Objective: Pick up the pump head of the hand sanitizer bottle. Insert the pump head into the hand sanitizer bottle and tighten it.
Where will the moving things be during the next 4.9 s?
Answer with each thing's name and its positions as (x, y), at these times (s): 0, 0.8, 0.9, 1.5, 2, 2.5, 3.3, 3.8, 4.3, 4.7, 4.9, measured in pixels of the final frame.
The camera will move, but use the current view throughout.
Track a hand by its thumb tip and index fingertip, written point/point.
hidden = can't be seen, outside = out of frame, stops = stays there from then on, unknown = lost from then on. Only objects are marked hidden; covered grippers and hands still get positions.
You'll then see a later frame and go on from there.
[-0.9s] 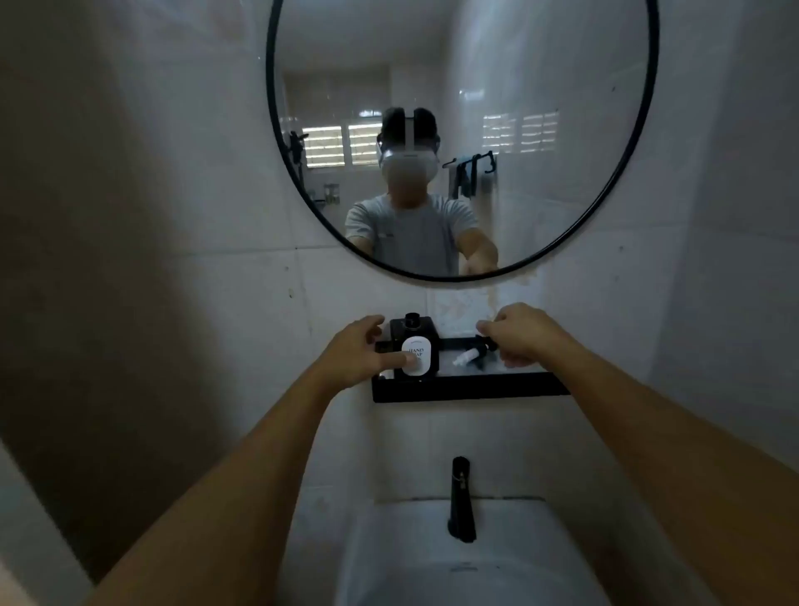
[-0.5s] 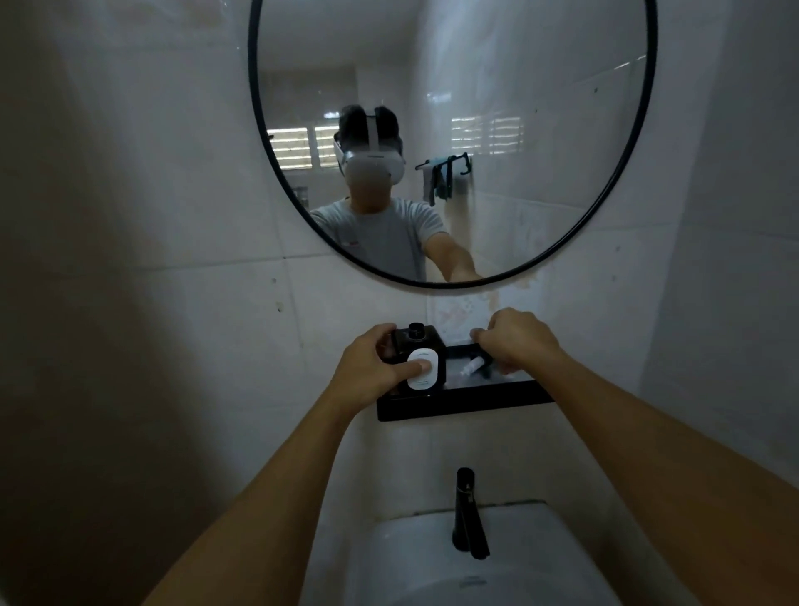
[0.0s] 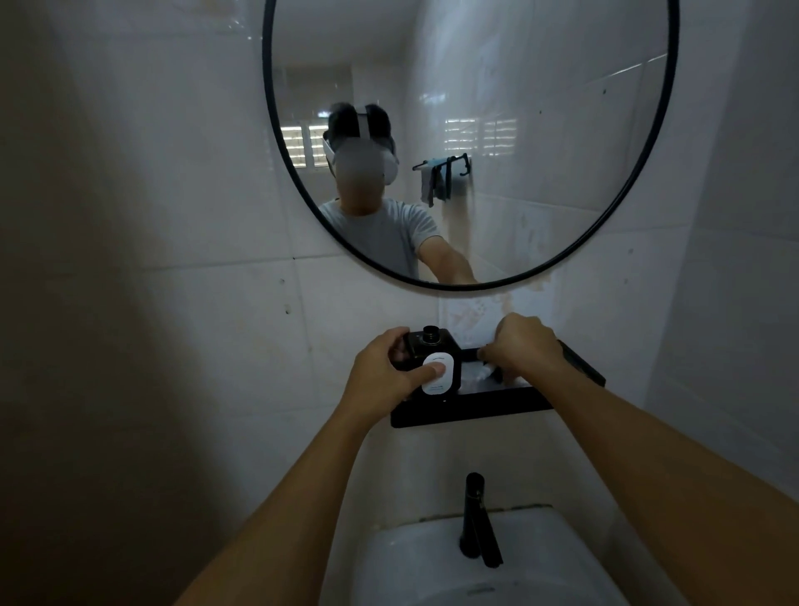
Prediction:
black pump head with white tube: (497, 369) (449, 260) (442, 268) (436, 298) (431, 317) stops
left hand: (438, 365)/(412, 331) (439, 365)/(409, 330) (440, 366)/(409, 329) (440, 365)/(411, 329) (439, 365)/(411, 331) (441, 365)/(413, 327) (448, 367)/(423, 336) stops
right hand: (484, 356)/(502, 355) (452, 267)/(445, 248) (444, 275)/(438, 256) (437, 305)/(433, 286) (433, 331)/(430, 315) (429, 335)/(432, 319) (432, 330)/(426, 312) (421, 334)/(432, 323) (425, 329)/(426, 331) stops

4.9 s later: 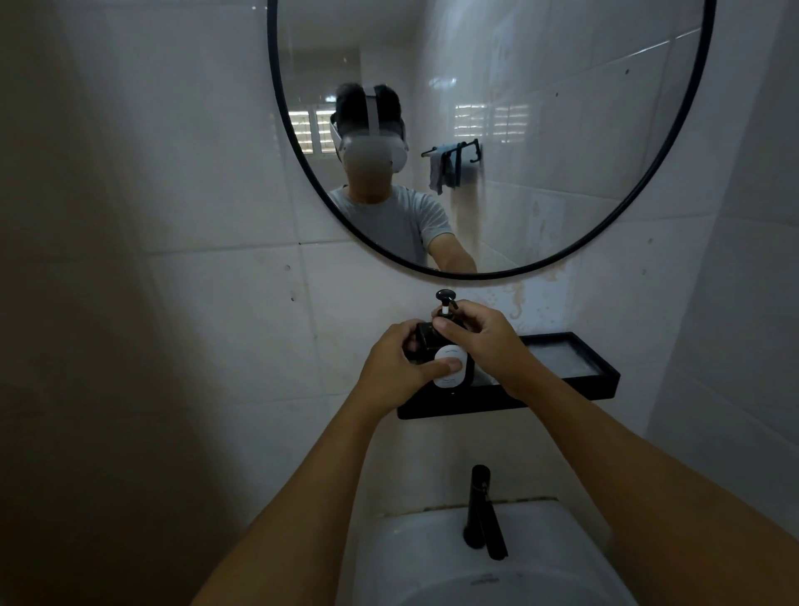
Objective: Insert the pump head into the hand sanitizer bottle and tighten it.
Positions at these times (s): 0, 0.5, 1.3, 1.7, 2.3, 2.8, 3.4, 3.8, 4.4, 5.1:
black sanitizer bottle with white label: (447, 359) (446, 358) (447, 359) (447, 359) (447, 359) (448, 359) (447, 359) (446, 360) (446, 357) (528, 342)
black pump head with white tube: (446, 306) (445, 306) (445, 306) (445, 306) (445, 307) (445, 307) (444, 307) (444, 307) (444, 306) (529, 293)
left hand: (456, 360)/(435, 329) (451, 350)/(441, 325) (449, 350)/(438, 331) (450, 350)/(437, 331) (450, 350)/(438, 329) (450, 351)/(437, 330) (450, 352)/(434, 331) (450, 352)/(435, 330) (440, 353)/(440, 328) (527, 340)/(511, 316)
right hand: (438, 320)/(431, 317) (434, 322)/(434, 320) (439, 321)/(434, 321) (441, 320)/(429, 312) (433, 324)/(441, 326) (435, 321)/(436, 325) (434, 322)/(436, 328) (431, 321)/(444, 328) (433, 323)/(438, 326) (542, 320)/(529, 303)

